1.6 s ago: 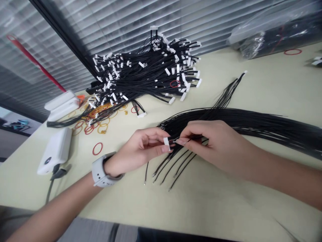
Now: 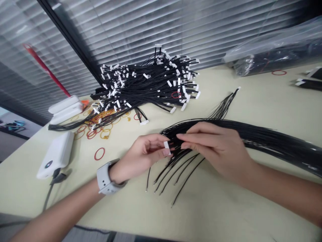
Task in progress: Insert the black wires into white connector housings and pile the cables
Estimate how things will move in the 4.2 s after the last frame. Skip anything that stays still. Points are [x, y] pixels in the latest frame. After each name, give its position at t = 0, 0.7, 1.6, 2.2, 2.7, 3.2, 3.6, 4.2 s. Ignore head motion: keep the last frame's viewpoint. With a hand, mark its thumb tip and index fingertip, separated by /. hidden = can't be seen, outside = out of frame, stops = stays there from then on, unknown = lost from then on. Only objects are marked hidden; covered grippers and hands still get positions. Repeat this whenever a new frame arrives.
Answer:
black wire with metal terminal: hidden hidden hidden hidden hidden hidden [183, 164] [184, 155]
left hand: [173, 152]/[173, 146] [173, 152]/[174, 145] [173, 153]/[175, 146] [173, 153]/[175, 144] [175, 157]/[177, 151] [171, 148]/[173, 141] [170, 145]/[171, 139] [169, 145]/[171, 140]
right hand: [188, 141]/[178, 139] [188, 144]/[177, 142] [187, 144]/[182, 140] [186, 147]/[182, 140] [186, 148]/[180, 145] [186, 171]/[185, 164] [196, 158]/[187, 160] [187, 151]/[187, 155]

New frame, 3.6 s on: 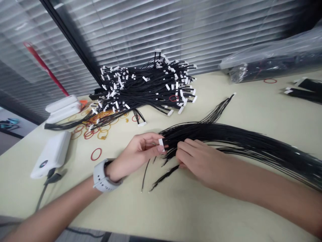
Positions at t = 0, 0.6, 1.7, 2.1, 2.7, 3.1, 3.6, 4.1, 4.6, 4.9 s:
black wire with metal terminal: [178, 166] [180, 157] [182, 143] [194, 134] [194, 139] [195, 138] [195, 139] [189, 146] [177, 148] [176, 150]
right hand: [190, 160]/[182, 162] [182, 154]/[183, 157] [185, 143]/[185, 151] [199, 135]/[200, 141] [202, 141]/[201, 146] [204, 140]/[204, 146] [203, 140]/[205, 147] [193, 144]/[196, 153] [182, 146]/[182, 154] [179, 148]/[180, 154]

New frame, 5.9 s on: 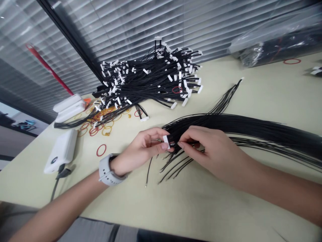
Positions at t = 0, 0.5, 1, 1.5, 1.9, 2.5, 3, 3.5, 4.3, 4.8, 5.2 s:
left hand: [170, 145]/[171, 138] [171, 146]/[172, 138] [171, 147]/[172, 139] [171, 148]/[172, 140] [170, 145]/[170, 138] [169, 143]/[169, 131] [175, 149]/[174, 149] [177, 151]/[174, 149] [175, 149]/[175, 149] [170, 144]/[173, 140] [170, 142]/[173, 134]
right hand: [184, 143]/[184, 149] [182, 144]/[185, 152] [184, 146]/[185, 151] [183, 147]/[184, 153] [182, 145]/[182, 150] [184, 143]/[184, 149] [182, 145]/[180, 151] [182, 143]/[178, 149] [181, 145]/[178, 151] [184, 140]/[184, 147] [184, 146]/[188, 154]

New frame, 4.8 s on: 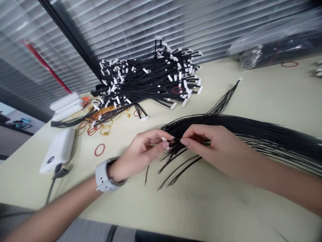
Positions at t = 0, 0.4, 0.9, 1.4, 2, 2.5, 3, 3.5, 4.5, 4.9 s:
white connector housing with black wires: [165, 142] [165, 141] [166, 142] [166, 143] [166, 143] [167, 146] [168, 146] [168, 146] [164, 139] [160, 131]
black wire with metal terminal: [182, 140] [181, 145] [180, 146] [179, 145] [180, 147] [179, 148] [177, 150] [176, 149] hidden hidden
black wire with metal terminal: hidden hidden hidden hidden hidden hidden hidden hidden [185, 180] [179, 176]
left hand: [170, 144]/[173, 140] [170, 143]/[173, 134] [170, 143]/[173, 133] [170, 143]/[173, 133] [170, 146]/[174, 135] [171, 148]/[176, 139] [173, 149]/[177, 139] [173, 149]/[176, 139] [166, 146]/[171, 131] [164, 132]/[165, 126]
right hand: [184, 141]/[184, 148] [184, 146]/[188, 155] [184, 147]/[186, 154] [185, 147]/[185, 154] [185, 150]/[186, 156] [186, 149]/[184, 156] [179, 148]/[181, 154] [177, 148]/[179, 154] [192, 129]/[183, 128] [198, 174]/[187, 177]

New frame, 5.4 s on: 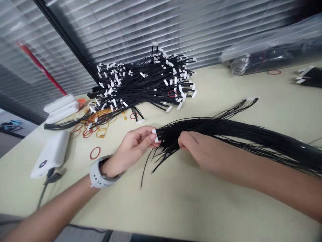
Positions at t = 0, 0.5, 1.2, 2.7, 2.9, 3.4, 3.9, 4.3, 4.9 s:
white connector housing with black wires: [155, 135] [155, 136] [155, 136] [159, 142] [160, 143] [162, 146] [163, 146] [163, 147] [164, 149]
black wire with metal terminal: [180, 146] [177, 148] [182, 138] [177, 145] [177, 146] [176, 146] [177, 148] [176, 148] [175, 151]
left hand: [158, 135]/[159, 138] [159, 135]/[161, 138] [159, 134]/[160, 140] [162, 142]/[167, 144] [163, 142]/[169, 145] [165, 145]/[170, 148] [167, 147]/[170, 150] [166, 147]/[170, 149] [166, 149]/[171, 152]
right hand: [196, 146]/[188, 153] [181, 146]/[185, 152] [186, 138]/[186, 144] [178, 143]/[179, 149] [178, 144]/[179, 150] [177, 146]/[177, 148] [177, 150]/[177, 146] [176, 148]/[173, 143] [176, 150]/[173, 153]

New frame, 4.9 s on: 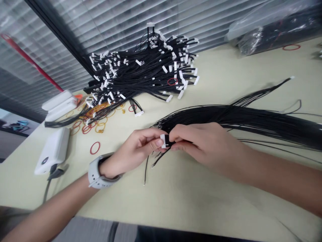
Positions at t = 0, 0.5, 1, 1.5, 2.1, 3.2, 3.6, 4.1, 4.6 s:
white connector housing with black wires: [164, 141] [163, 138] [163, 137] [164, 138] [165, 141] [155, 131] stops
black wire with metal terminal: hidden hidden hidden hidden hidden [178, 157] [179, 141] [182, 129] [183, 129]
left hand: [166, 141]/[171, 144] [165, 138]/[170, 140] [166, 136]/[170, 136] [167, 138]/[170, 137] [168, 142]/[171, 143] [158, 130]/[162, 133] stops
right hand: [177, 141]/[174, 145] [181, 142]/[173, 144] [185, 138]/[180, 144] [185, 139]/[178, 145] [177, 140]/[172, 146] [186, 150]/[186, 153] [188, 143]/[181, 145] [187, 129]/[188, 133] [186, 129]/[189, 134]

